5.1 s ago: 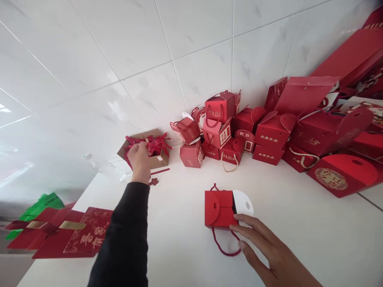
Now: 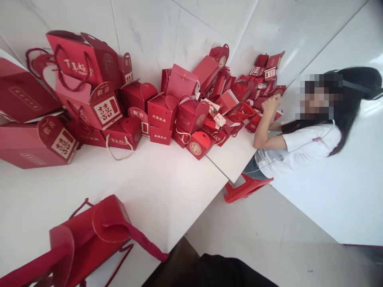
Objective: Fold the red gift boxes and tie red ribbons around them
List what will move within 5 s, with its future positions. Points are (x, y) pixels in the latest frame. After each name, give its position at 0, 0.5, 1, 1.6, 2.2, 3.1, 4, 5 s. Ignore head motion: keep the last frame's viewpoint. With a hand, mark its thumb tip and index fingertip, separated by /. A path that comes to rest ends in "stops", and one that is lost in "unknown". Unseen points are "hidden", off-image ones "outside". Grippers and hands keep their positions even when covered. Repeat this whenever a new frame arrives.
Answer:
red satin ribbon: hidden hidden hidden (40, 272) outside (92, 245) (105, 232) (49, 252)

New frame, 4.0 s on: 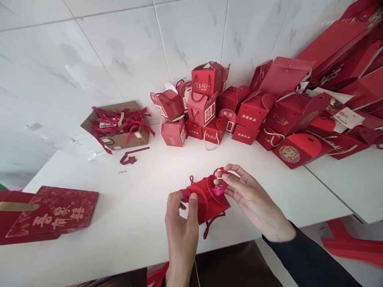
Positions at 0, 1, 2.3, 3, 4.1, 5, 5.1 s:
red satin ribbon: (214, 190) (196, 185) (207, 196) (212, 196) (219, 193) (211, 187) (210, 191)
left hand: (194, 193)/(194, 203) (203, 186)/(206, 186) (167, 198)/(172, 203) (176, 196)/(187, 193) (203, 183)/(210, 195) (203, 187)/(204, 192) (203, 190)/(202, 197)
right hand: (223, 172)/(226, 172) (208, 173)/(203, 183) (225, 188)/(238, 193) (237, 190)/(244, 196) (228, 179)/(226, 179) (223, 180)/(225, 171) (220, 184)/(223, 175)

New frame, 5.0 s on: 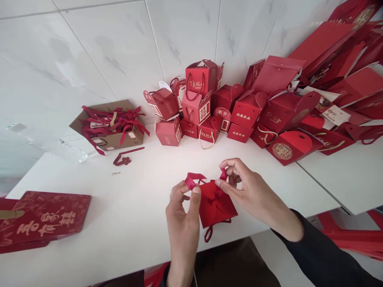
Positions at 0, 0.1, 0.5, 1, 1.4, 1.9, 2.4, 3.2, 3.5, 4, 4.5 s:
red satin ribbon: (206, 187) (205, 190) (208, 190) (208, 190) (208, 189) (212, 186) (213, 188) (215, 190) (216, 187) (214, 189) (213, 192)
left hand: (198, 187)/(199, 191) (198, 189)/(197, 197) (200, 190)/(195, 186) (199, 187)/(190, 191) (201, 185)/(202, 189) (213, 187)/(223, 192) (215, 191)/(220, 190) (219, 197)/(227, 194) (220, 190)/(225, 203) (210, 181)/(221, 189) (212, 182)/(221, 186)
right hand: (217, 178)/(220, 170) (215, 183)/(218, 173) (221, 182)/(221, 185) (229, 189)/(223, 183) (226, 187)/(222, 192) (216, 189)/(215, 192) (222, 187)/(218, 187) (220, 189)/(215, 188) (222, 184)/(213, 182) (222, 184)/(220, 186) (221, 195)/(215, 183)

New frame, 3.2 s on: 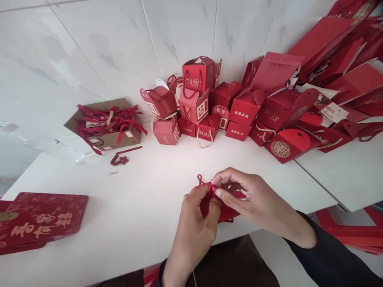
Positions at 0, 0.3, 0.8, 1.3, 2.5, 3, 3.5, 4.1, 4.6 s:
left hand: (217, 197)/(225, 193) (217, 189)/(222, 203) (207, 181)/(218, 188) (210, 181)/(219, 185) (214, 185)/(214, 182) (215, 197)/(217, 186) (208, 196)/(218, 189) (207, 197)/(207, 187) (205, 200)/(209, 197)
right hand: (217, 189)/(213, 188) (219, 184)/(210, 181) (219, 183)/(218, 185) (219, 194)/(213, 182) (219, 197)/(215, 199) (221, 195)/(216, 193) (222, 186)/(218, 192) (215, 189)/(212, 196) (221, 184)/(221, 191)

